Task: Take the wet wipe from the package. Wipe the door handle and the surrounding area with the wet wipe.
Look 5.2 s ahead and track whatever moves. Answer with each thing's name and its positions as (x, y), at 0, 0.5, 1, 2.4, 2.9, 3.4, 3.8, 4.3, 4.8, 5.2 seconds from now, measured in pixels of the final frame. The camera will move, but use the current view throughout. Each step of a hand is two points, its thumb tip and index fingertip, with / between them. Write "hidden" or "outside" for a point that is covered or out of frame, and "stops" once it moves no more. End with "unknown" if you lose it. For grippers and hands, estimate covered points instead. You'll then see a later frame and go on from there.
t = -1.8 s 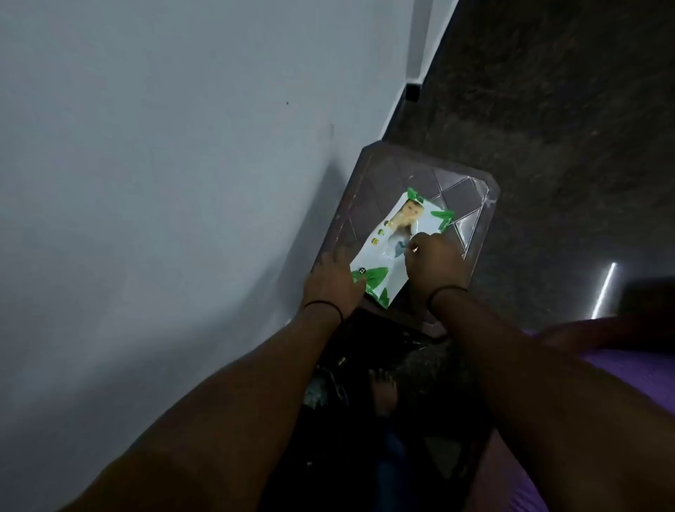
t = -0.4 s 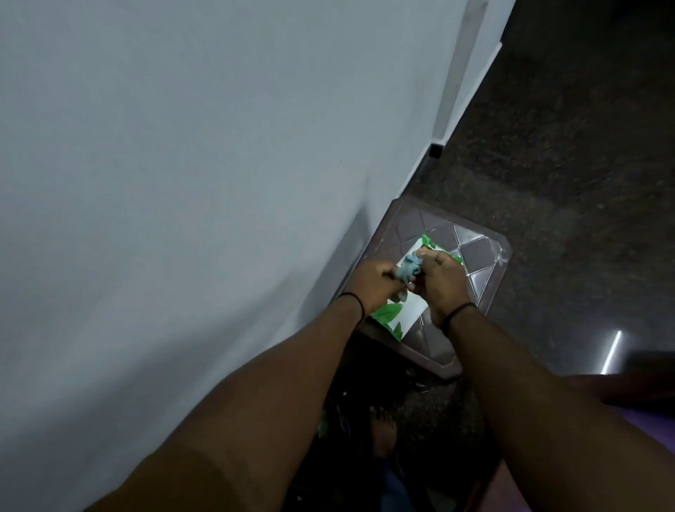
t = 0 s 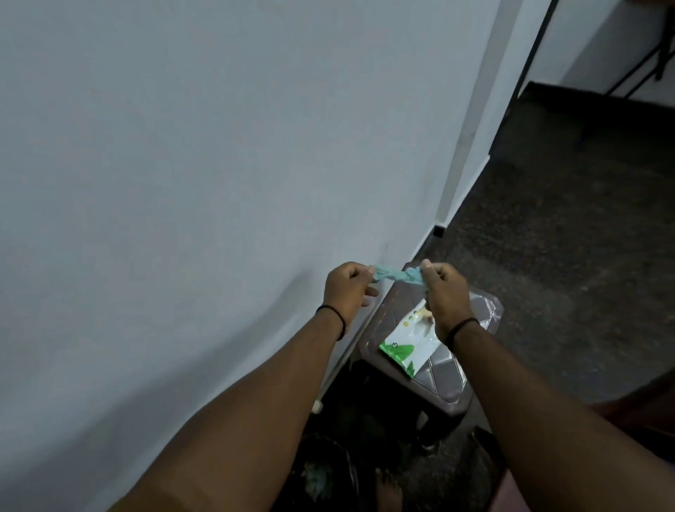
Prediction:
light blue wet wipe: (399, 276) (282, 189) hidden hidden hidden hidden hidden hidden hidden hidden
left hand: (370, 270)/(373, 279) (225, 195)/(254, 171) unknown
right hand: (425, 262)/(421, 274) (338, 190)/(312, 173) unknown

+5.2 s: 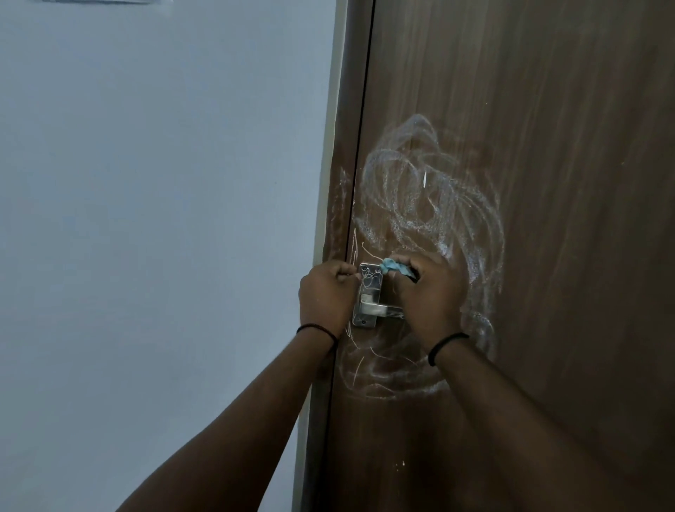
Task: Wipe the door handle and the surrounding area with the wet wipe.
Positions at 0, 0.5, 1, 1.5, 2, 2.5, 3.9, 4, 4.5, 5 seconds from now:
light blue wet wipe: (397, 267) (362, 267) (366, 265) (375, 263) (389, 268) (385, 291) (385, 272) (379, 287) (383, 293) (410, 301)
left hand: (354, 274)/(361, 274) (347, 272)/(355, 264) (343, 277)/(356, 263) (344, 271)/(356, 259) (347, 273)/(361, 256) (362, 272)/(365, 267) (353, 273)/(366, 266) (353, 273)/(368, 265) (354, 274)/(367, 264) (351, 281)/(371, 261)
right hand: (394, 271)/(392, 257) (363, 268)/(360, 262) (371, 267)/(365, 261) (376, 263)/(371, 257) (390, 269)/(385, 267) (390, 287)/(386, 292) (396, 275)/(387, 276) (390, 285)/(384, 289) (393, 289)/(387, 295) (430, 303)/(423, 308)

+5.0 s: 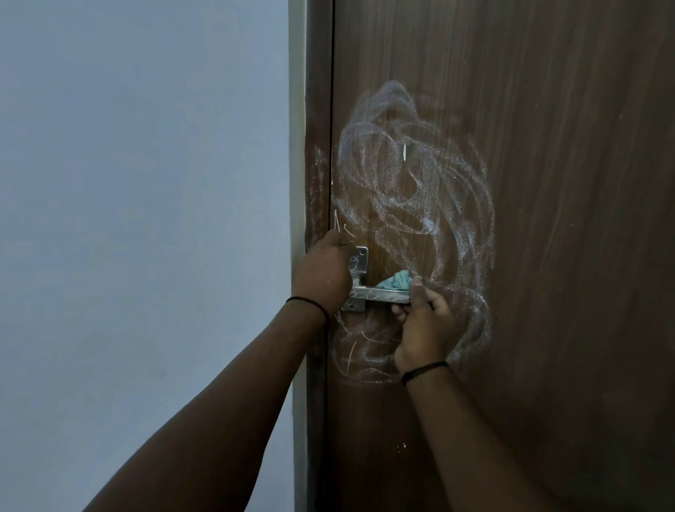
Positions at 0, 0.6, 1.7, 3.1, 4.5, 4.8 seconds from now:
light blue wet wipe: (397, 282) (370, 282) (359, 315) (337, 279) (341, 259) (346, 237)
left hand: (333, 265)/(354, 243) (330, 264)/(349, 244) (325, 310)/(336, 312) (339, 287)/(339, 281) (343, 262)/(343, 261) (347, 241)/(346, 242)
right hand: (417, 283)/(411, 288) (365, 301)/(370, 294) (360, 319)/(357, 315) (396, 292)/(392, 302) (392, 296)/(390, 290) (392, 298)/(390, 289)

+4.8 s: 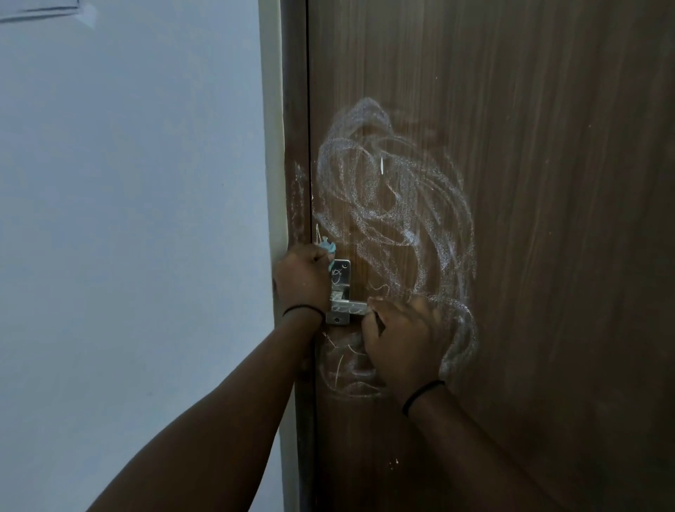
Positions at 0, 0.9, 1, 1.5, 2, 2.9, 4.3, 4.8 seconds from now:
light blue wet wipe: (328, 250) (355, 255) (360, 257) (361, 259) (329, 253) (350, 288) (342, 261) (325, 272)
left hand: (329, 255)/(329, 256) (341, 255)/(346, 258) (349, 257)/(353, 259) (349, 255)/(351, 257) (332, 262)/(327, 272) (336, 280)/(342, 281) (339, 253)/(339, 255) (318, 263)/(329, 254)
right hand: (374, 310)/(372, 302) (373, 311)/(373, 303) (373, 312)/(373, 304) (373, 315)/(372, 307) (371, 314)/(373, 304) (370, 316)/(372, 305) (339, 280)/(344, 240) (334, 273)/(315, 255)

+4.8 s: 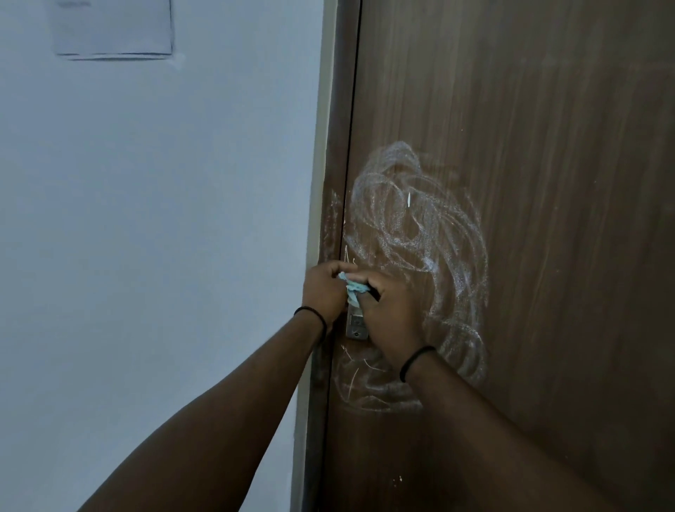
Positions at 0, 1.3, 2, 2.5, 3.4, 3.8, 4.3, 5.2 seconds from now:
light blue wet wipe: (353, 289) (361, 308) (361, 309) (365, 316) (395, 335) (402, 348) (363, 332) (358, 333)
left hand: (347, 281)/(357, 273) (335, 308)/(351, 304) (335, 314)/(350, 309) (334, 308)/(345, 303) (329, 311)/(343, 308) (334, 326)/(346, 328) (331, 350)/(344, 348) (335, 343)/(340, 333)
right hand: (363, 290)/(348, 273) (373, 306)/(355, 304) (365, 304)/(357, 304) (378, 312)/(359, 310) (399, 312)/(387, 324) (414, 353)/(406, 342) (362, 333)/(369, 331) (357, 326)/(365, 328)

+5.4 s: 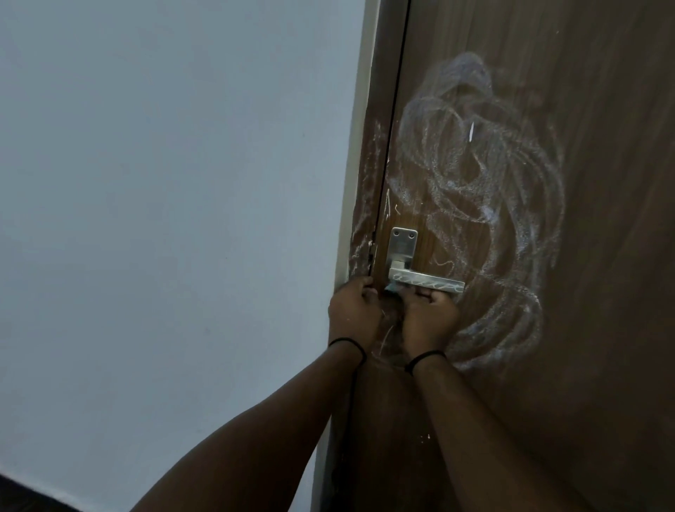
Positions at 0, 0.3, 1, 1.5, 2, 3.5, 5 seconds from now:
light blue wet wipe: (395, 287) (405, 291) (409, 288) (417, 265) (386, 284) (391, 280) (422, 274)
left hand: (368, 287)/(372, 276) (377, 286)/(383, 281) (372, 295)/(380, 285) (374, 298)/(382, 287) (379, 280)/(380, 276) (391, 265)/(396, 257) (367, 259)/(384, 259)
right hand: (396, 284)/(405, 286) (405, 289)/(410, 293) (412, 287)/(413, 290) (415, 282)/(413, 287) (394, 306)/(387, 290) (415, 337)/(403, 330) (424, 263)/(424, 274)

